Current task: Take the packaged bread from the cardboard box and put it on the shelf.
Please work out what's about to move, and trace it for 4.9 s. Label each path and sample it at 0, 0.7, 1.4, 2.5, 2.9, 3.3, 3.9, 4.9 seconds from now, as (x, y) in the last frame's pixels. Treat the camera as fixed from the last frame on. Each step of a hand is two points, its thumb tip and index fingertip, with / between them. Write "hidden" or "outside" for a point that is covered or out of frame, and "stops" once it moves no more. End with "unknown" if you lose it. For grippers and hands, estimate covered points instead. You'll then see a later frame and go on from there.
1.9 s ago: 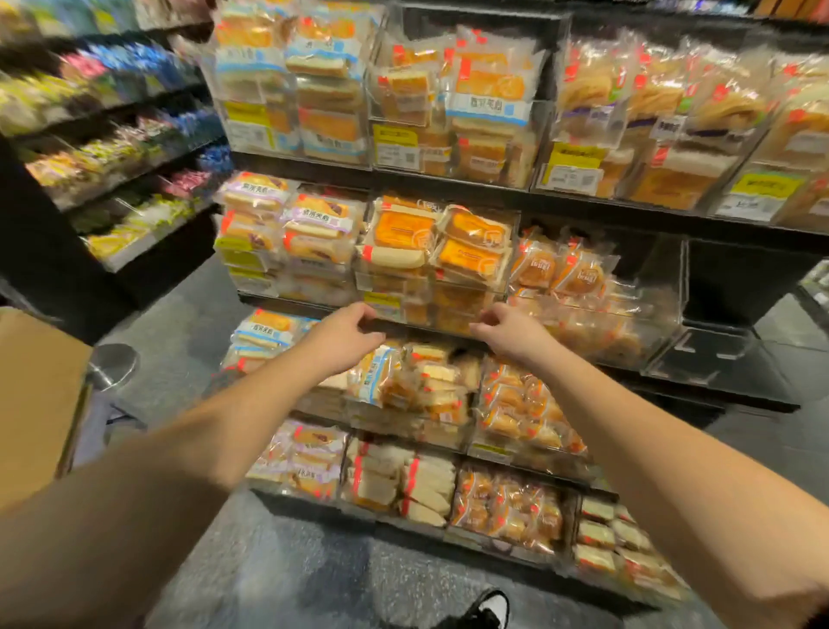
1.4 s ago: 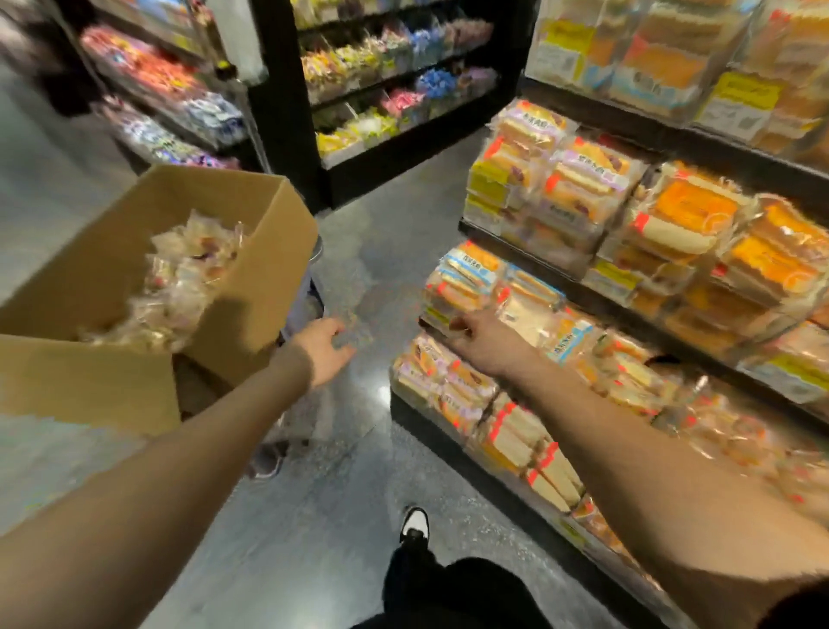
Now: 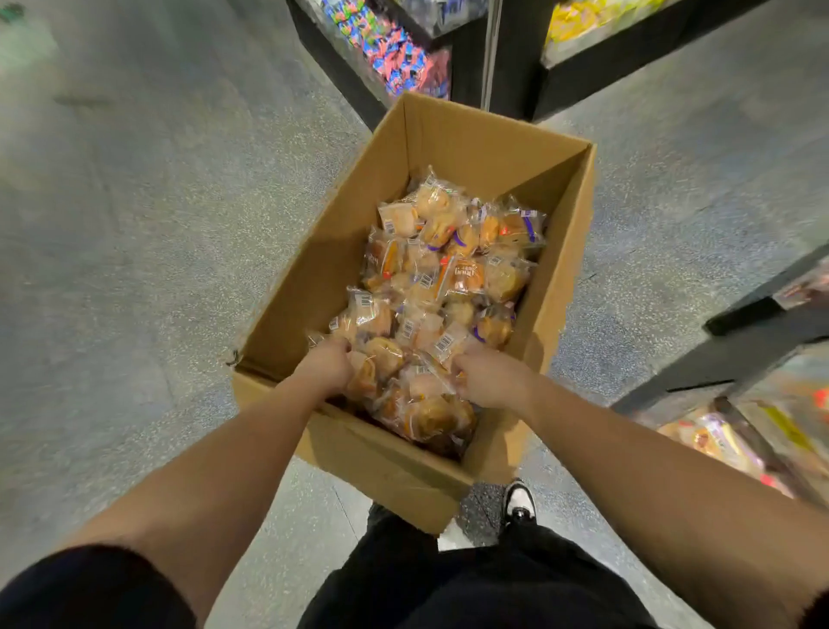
packaged round bread with orange stripe: hidden (379, 352) (355, 346) outside outside hidden hidden outside
packaged round bread with orange stripe: hidden (415, 375) (412, 360) outside hidden hidden hidden hidden
left hand: (343, 365)/(348, 351) (383, 384)/(352, 342) (360, 338)/(367, 328) outside outside unknown
right hand: (464, 385)/(459, 376) (428, 416)/(413, 391) (415, 388)/(430, 358) outside unknown

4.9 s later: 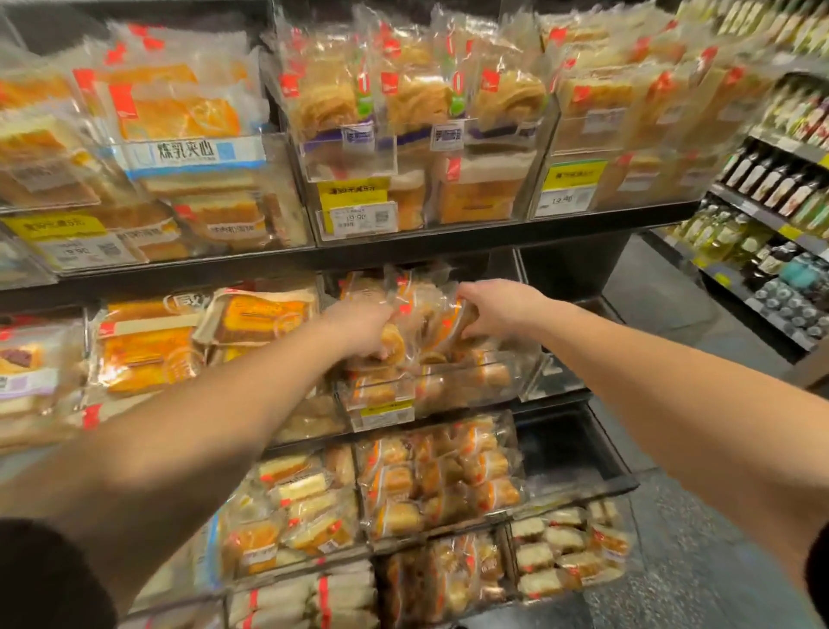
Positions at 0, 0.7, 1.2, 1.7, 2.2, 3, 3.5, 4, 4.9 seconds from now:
packaged round bread with orange stripe: (387, 337) (374, 341) (376, 345) (373, 343) stops
packaged round bread with orange stripe: (447, 327) (421, 327) (424, 328) (423, 328) (428, 347) stops
left hand: (385, 354)/(392, 306) (371, 347)/(370, 326) (374, 346)/(368, 324) (379, 327)/(370, 298) (183, 518)/(180, 489) unknown
right hand: (458, 334)/(453, 302) (422, 338)/(407, 306) (427, 337)/(412, 307) (432, 320)/(428, 279) (317, 477)/(341, 429) outside outside outside outside

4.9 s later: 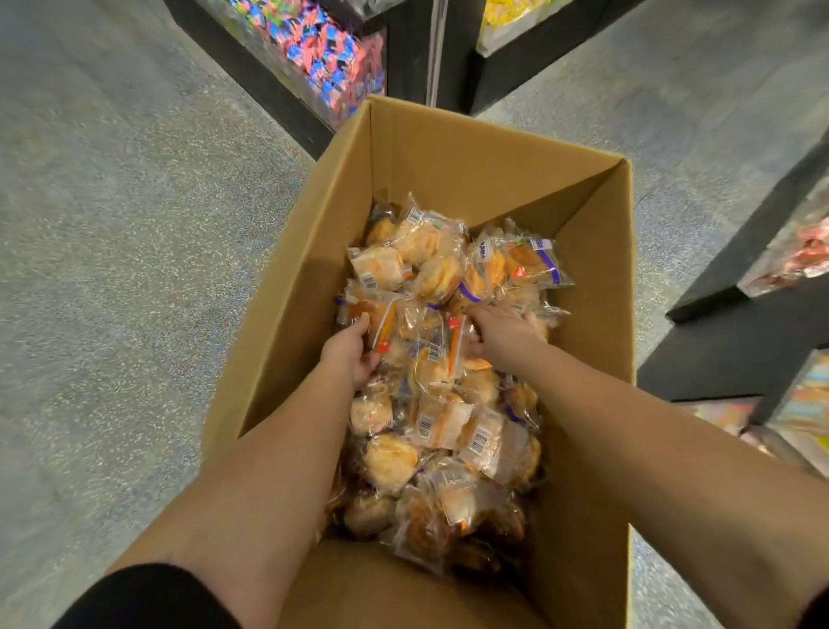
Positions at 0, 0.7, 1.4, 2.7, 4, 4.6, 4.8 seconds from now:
packaged round bread with orange stripe: (370, 315) (377, 325) (707, 529) hidden hidden outside outside
packaged round bread with orange stripe: (464, 340) (474, 359) (798, 554) hidden outside outside outside
left hand: (373, 314)/(380, 325) (380, 321)/(385, 321) (737, 545)/(603, 424) unknown
right hand: (470, 343)/(466, 308) (489, 385)/(483, 339) outside/(822, 574) unknown

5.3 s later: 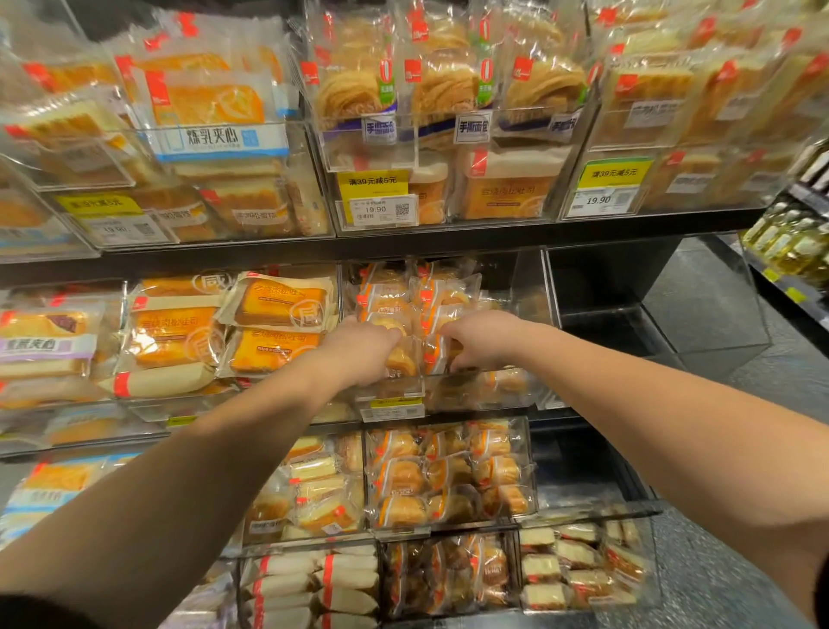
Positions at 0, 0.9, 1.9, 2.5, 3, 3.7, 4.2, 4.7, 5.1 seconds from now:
left hand: (388, 365)/(389, 345) (381, 359)/(390, 331) outside outside outside outside outside outside outside
right hand: (449, 366)/(441, 341) (448, 367)/(434, 323) outside outside outside outside outside outside outside

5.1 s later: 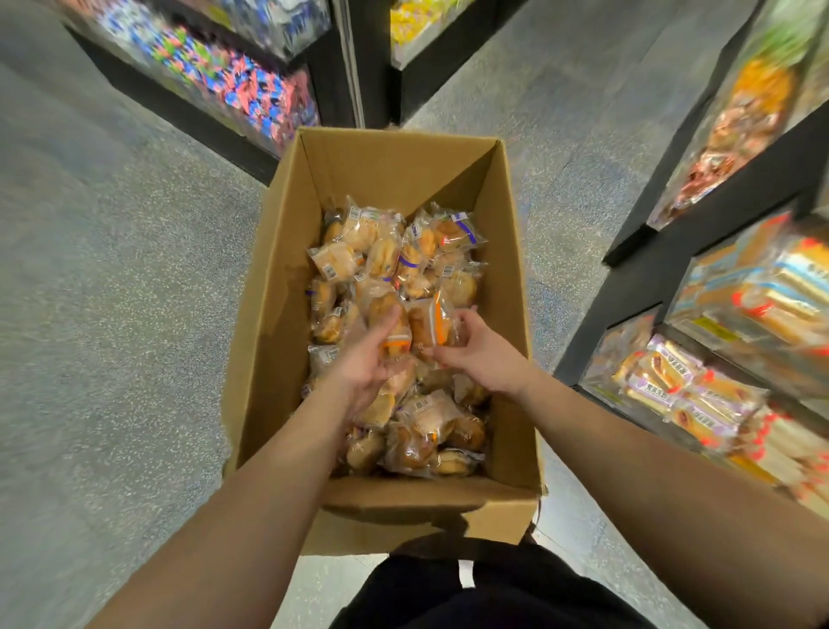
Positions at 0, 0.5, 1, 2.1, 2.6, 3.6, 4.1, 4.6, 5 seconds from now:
packaged round bread with orange stripe: (386, 322) (531, 319) outside outside outside outside outside outside outside
packaged round bread with orange stripe: (434, 324) (611, 345) outside outside outside outside outside outside outside
left hand: (405, 305)/(395, 306) (546, 298)/(536, 304) outside outside outside outside outside outside outside
right hand: (422, 352)/(440, 320) (626, 365)/(602, 341) outside outside outside outside outside outside outside

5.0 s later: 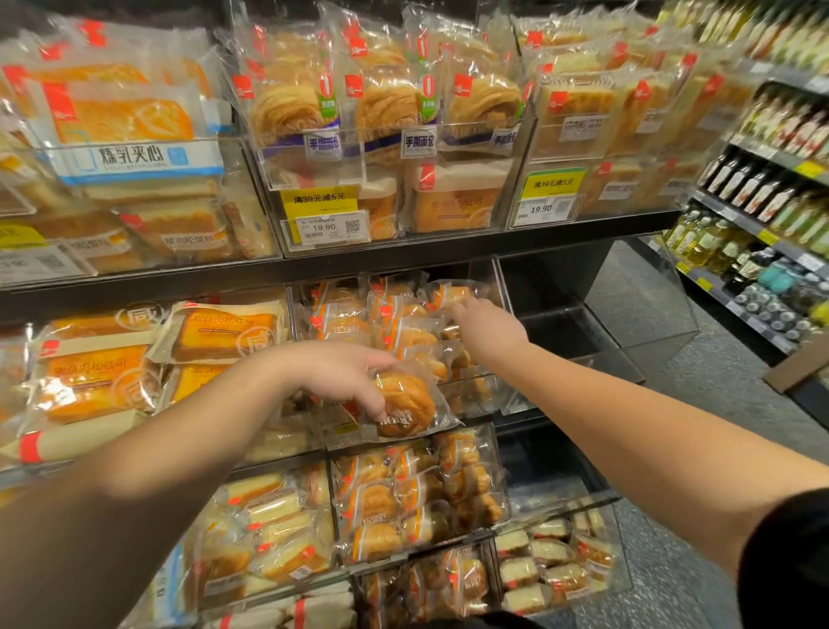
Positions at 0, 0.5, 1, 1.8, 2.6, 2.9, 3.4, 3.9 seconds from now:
packaged round bread with orange stripe: (400, 403) (411, 399) (414, 390) (448, 326) (507, 281) (480, 300) (451, 303) (456, 300)
left hand: (387, 417)/(407, 385) (394, 410)/(412, 380) (400, 402)/(404, 377) (439, 313)/(436, 303) (439, 311)/(427, 294) (442, 332)/(410, 296) (432, 330)/(396, 301) (452, 324)/(440, 304)
right hand: (474, 332)/(455, 303) (470, 317)/(437, 277) (467, 312)/(449, 283) (456, 315)/(460, 293) (495, 281)/(504, 261) (476, 295)/(485, 285) (466, 307)/(446, 288) (472, 307)/(460, 283)

